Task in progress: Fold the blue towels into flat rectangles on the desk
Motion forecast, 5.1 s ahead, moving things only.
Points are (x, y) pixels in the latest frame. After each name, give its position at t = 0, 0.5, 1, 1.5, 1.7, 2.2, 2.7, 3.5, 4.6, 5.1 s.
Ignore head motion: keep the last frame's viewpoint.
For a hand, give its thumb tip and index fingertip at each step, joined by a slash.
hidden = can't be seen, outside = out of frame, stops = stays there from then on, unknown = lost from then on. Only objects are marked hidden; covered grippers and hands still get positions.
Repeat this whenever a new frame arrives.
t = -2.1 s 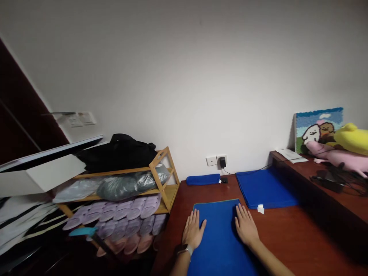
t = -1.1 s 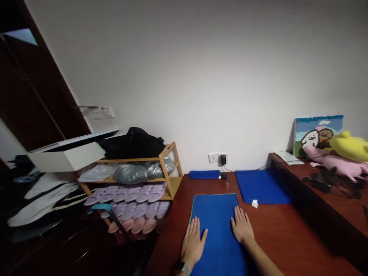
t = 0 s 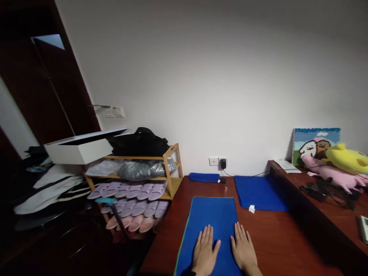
left hand: (217, 243)/(211, 228) (199, 235)/(193, 224) (226, 241)/(225, 228) (189, 240)/(184, 228) (191, 238)/(188, 225) (203, 218)/(200, 209) (198, 217)/(194, 208) (215, 219)/(210, 210) (229, 235)/(227, 221) (194, 243)/(191, 227)
right hand: (231, 238)/(235, 226) (230, 241)/(234, 229) (230, 243)/(233, 230) (230, 244)/(234, 231) (230, 245)/(235, 232) (231, 245)/(235, 231) (227, 215)/(230, 208) (227, 217)/(231, 208) (229, 232)/(232, 220) (228, 231)/(232, 219)

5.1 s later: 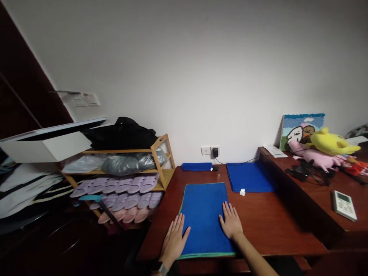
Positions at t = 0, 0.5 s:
right hand: (220, 215)/(224, 203) (241, 195)/(241, 188)

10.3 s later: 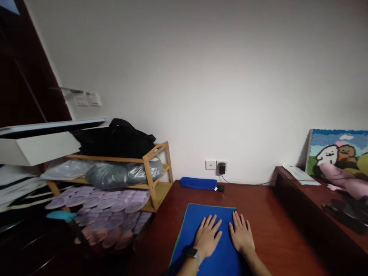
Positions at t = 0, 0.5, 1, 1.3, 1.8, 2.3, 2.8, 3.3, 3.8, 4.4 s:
left hand: (221, 231)/(222, 218) (190, 227)/(188, 214) (189, 226)/(187, 213) (200, 221)/(198, 212) (205, 233)/(200, 219) (196, 234)/(191, 220) (227, 261)/(225, 241) outside/(187, 253) outside/(192, 253) outside/(191, 258)
right hand: (231, 223)/(235, 212) (231, 223)/(235, 212) (228, 232)/(234, 220) (228, 232)/(234, 220) (229, 232)/(233, 220) (229, 243)/(235, 229) (232, 252)/(236, 236) (231, 254)/(237, 237) outside/(238, 262) outside/(238, 263)

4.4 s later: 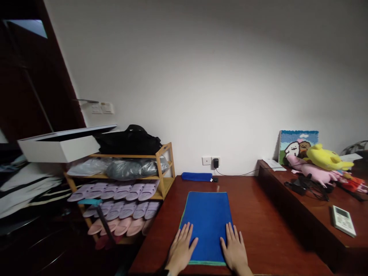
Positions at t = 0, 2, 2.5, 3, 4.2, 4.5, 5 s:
blue towel with green trim: (208, 225) (251, 198) stops
long blue towel with white tag: (197, 176) (197, 176) (197, 176) (197, 176) (189, 233) (191, 238) (186, 242)
right hand: (221, 237)/(226, 225) (246, 192)/(246, 186) (237, 189)/(235, 186) (202, 190)/(204, 186) (185, 275)/(186, 270) unknown

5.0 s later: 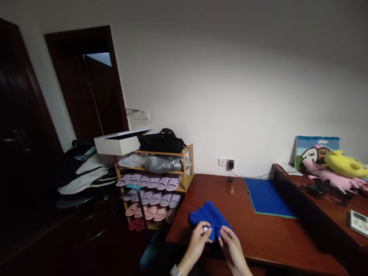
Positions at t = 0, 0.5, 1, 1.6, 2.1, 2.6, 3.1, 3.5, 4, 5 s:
long blue towel with white tag: (210, 219) (236, 249) (238, 246) (235, 196) (227, 216) (232, 223) (232, 230) (232, 220) (234, 211) (228, 218)
left hand: (212, 227)/(210, 226) (168, 207)/(164, 206) (160, 207)/(156, 206) (175, 172)/(172, 172) (179, 222)/(175, 222) (181, 227)/(177, 230) unknown
right hand: (223, 230)/(223, 227) (303, 238)/(300, 231) (338, 248)/(336, 240) (298, 179)/(300, 178) (295, 236)/(292, 236) (306, 246)/(303, 248) (301, 239)/(300, 242) (277, 208)/(276, 209) (278, 203)/(277, 206) (259, 205)/(258, 202)

